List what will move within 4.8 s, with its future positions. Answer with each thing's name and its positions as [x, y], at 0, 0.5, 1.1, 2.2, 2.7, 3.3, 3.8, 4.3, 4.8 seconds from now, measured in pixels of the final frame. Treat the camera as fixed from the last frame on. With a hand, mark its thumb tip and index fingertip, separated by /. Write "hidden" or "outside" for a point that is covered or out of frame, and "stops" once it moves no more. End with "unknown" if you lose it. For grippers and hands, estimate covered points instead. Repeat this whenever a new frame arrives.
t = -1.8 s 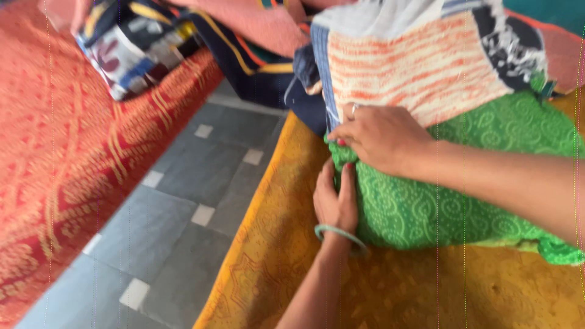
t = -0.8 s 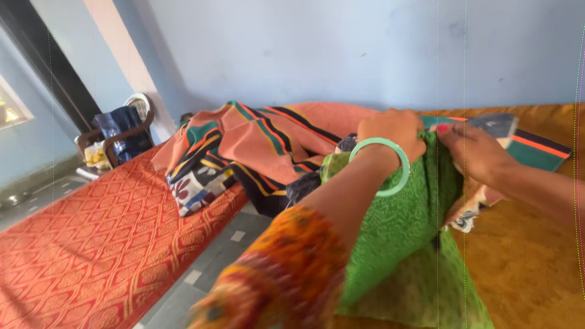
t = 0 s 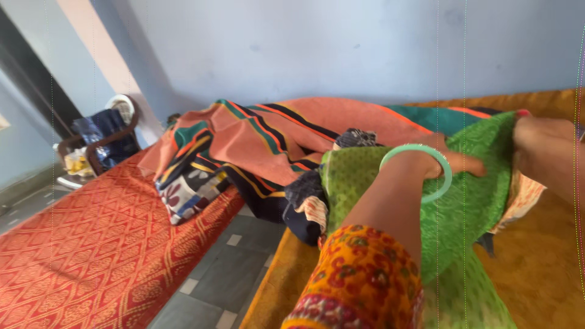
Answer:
bright green paisley pillow: [462, 196] [509, 195] [464, 206] [487, 221] [467, 200] [466, 218] [468, 223] [479, 219] [498, 220]
blue and orange patchwork pillowcase: [519, 192] [578, 181] [508, 192] [548, 199] [513, 191] [532, 199] [531, 199] [544, 203] [557, 209]
left hand: [481, 175]/[439, 144] [482, 185]/[510, 146] [451, 173]/[447, 143] [451, 166]/[449, 146] [458, 172]/[459, 149] [483, 180]/[472, 155] [500, 177]/[494, 159] [503, 156]/[500, 149] [495, 135]/[476, 113]
right hand: [501, 131]/[502, 133] [518, 137]/[514, 135] [447, 131]/[450, 120] [458, 144]/[464, 125] [460, 127]/[452, 122] [468, 135]/[466, 122] [470, 130]/[458, 124] [482, 133]/[468, 129] [483, 129]/[468, 129]

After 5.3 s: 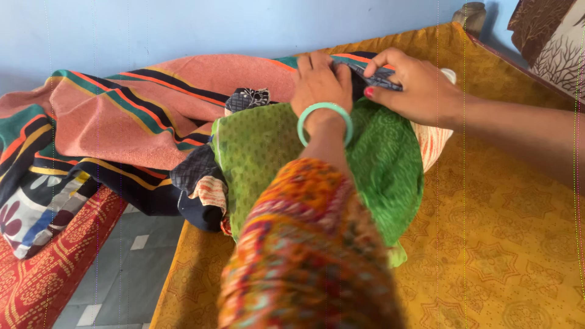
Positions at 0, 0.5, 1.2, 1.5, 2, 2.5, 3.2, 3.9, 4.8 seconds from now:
bright green paisley pillow: [386, 164] [409, 183] [386, 164] [377, 178] [382, 186] [387, 190] [376, 186] [405, 208] [398, 196]
blue and orange patchwork pillowcase: [430, 133] [445, 137] [390, 77] [366, 87] [361, 109] [362, 117] [355, 108] [389, 132] [376, 118]
left hand: [342, 64]/[329, 63] [370, 106]/[357, 87] [357, 106]/[342, 98] [316, 92]/[306, 92] [322, 132]/[312, 122] [327, 148]/[318, 137] [300, 108]/[292, 116] [354, 170]/[336, 157] [344, 140]/[336, 129]
right hand: [369, 91]/[373, 70] [392, 96]/[388, 91] [392, 52]/[383, 47] [388, 69]/[380, 62] [387, 97]/[383, 93] [389, 104]/[385, 101] [377, 104]/[382, 102] [422, 148]/[426, 143] [423, 117]/[429, 132]

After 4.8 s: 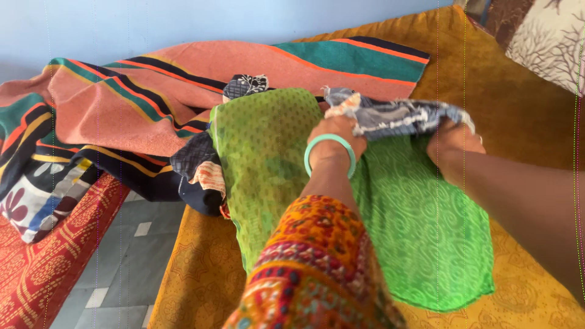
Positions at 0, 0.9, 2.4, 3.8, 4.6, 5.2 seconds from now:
bright green paisley pillow: [416, 201] [349, 180] [339, 190] [334, 188] [323, 186] [335, 187]
blue and orange patchwork pillowcase: [398, 117] [307, 108] [304, 117] [302, 118] [298, 118] [308, 117]
left hand: [362, 139]/[354, 126] [275, 160]/[256, 157] [281, 167]/[265, 161] [264, 171]/[258, 163] [242, 157]/[236, 162] [282, 135]/[251, 143]
right hand: [450, 118]/[453, 135] [368, 128]/[360, 123] [383, 153]/[377, 147] [367, 144]/[370, 129] [365, 144]/[368, 130] [360, 122]/[373, 111]

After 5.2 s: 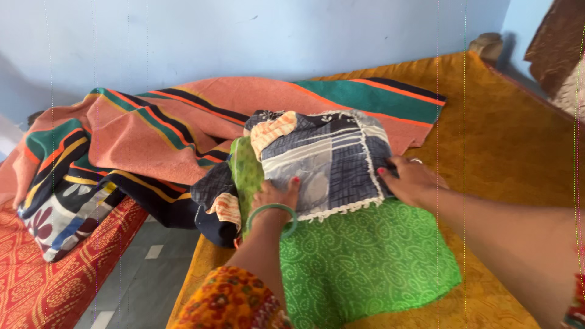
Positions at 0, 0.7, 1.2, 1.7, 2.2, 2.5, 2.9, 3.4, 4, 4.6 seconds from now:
bright green paisley pillow: [352, 238] [352, 242] [364, 244] [366, 242] [365, 244] [368, 244] [367, 245] [365, 248] [371, 246] [379, 256]
blue and orange patchwork pillowcase: [324, 163] [321, 169] [325, 164] [329, 160] [334, 165] [332, 162] [330, 163] [335, 168] [339, 165] [357, 174]
left hand: [297, 180]/[265, 185] [295, 193]/[258, 189] [340, 177]/[300, 153] [344, 191]/[301, 165] [348, 191]/[295, 166] [348, 190]/[295, 165] [350, 194]/[299, 168] [349, 198]/[303, 169] [301, 177]/[276, 187] [332, 183]/[287, 172]
right hand: [379, 171]/[392, 158] [380, 179]/[388, 167] [397, 195]/[397, 193] [401, 183]/[388, 186] [410, 196]/[400, 196] [380, 165]/[384, 150] [370, 185]/[375, 186] [379, 192]/[385, 189] [400, 180]/[408, 180] [416, 184]/[426, 196]

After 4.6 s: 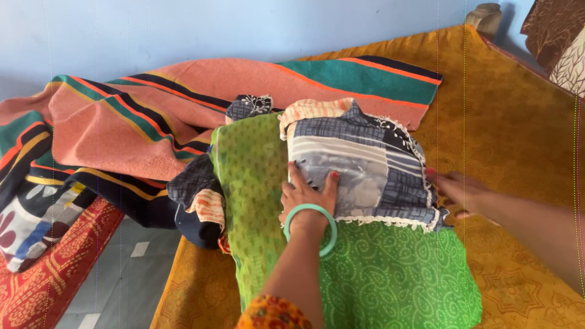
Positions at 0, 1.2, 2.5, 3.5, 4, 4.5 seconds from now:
bright green paisley pillow: [384, 251] [326, 223] [339, 251] [337, 238] [338, 221] [327, 246]
blue and orange patchwork pillowcase: [361, 164] [289, 139] [297, 150] [296, 142] [291, 141] [287, 151]
left hand: [336, 176]/[287, 163] [278, 187]/[239, 156] [357, 204]/[359, 183] [335, 208]/[341, 194] [372, 237]/[332, 181] [354, 224]/[327, 181]
right hand: [424, 174]/[432, 186] [351, 162]/[359, 146] [392, 192]/[382, 175] [378, 173]/[379, 157] [367, 175]/[367, 162] [355, 237]/[348, 202]

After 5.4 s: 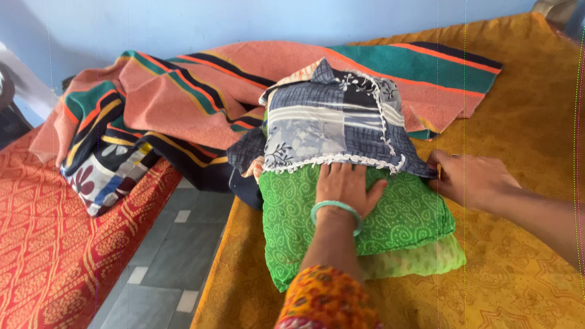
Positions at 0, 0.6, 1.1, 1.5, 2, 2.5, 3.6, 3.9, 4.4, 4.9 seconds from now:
bright green paisley pillow: [366, 206] [350, 205] [357, 196] [348, 198] [357, 203] [361, 200] [360, 200] [359, 199] [340, 209] [371, 103]
blue and orange patchwork pillowcase: [331, 121] [323, 123] [326, 118] [324, 118] [331, 124] [335, 120] [335, 121] [335, 118] [329, 125] [313, 163]
left hand: [384, 181]/[357, 165] [340, 175]/[337, 160] [292, 156]/[293, 146] [271, 159]/[266, 157] [278, 175]/[262, 167] [277, 170]/[266, 174] [280, 177]/[268, 182] [276, 176]/[271, 182] [272, 165]/[265, 177] [262, 67]/[271, 82]
right hand: [431, 187]/[436, 167] [372, 174]/[372, 160] [352, 162]/[352, 149] [374, 170]/[366, 158] [385, 165]/[370, 160] [393, 171]/[376, 163] [385, 174]/[376, 162] [362, 193]/[359, 150] [350, 248]/[311, 178] [356, 37]/[356, 15]

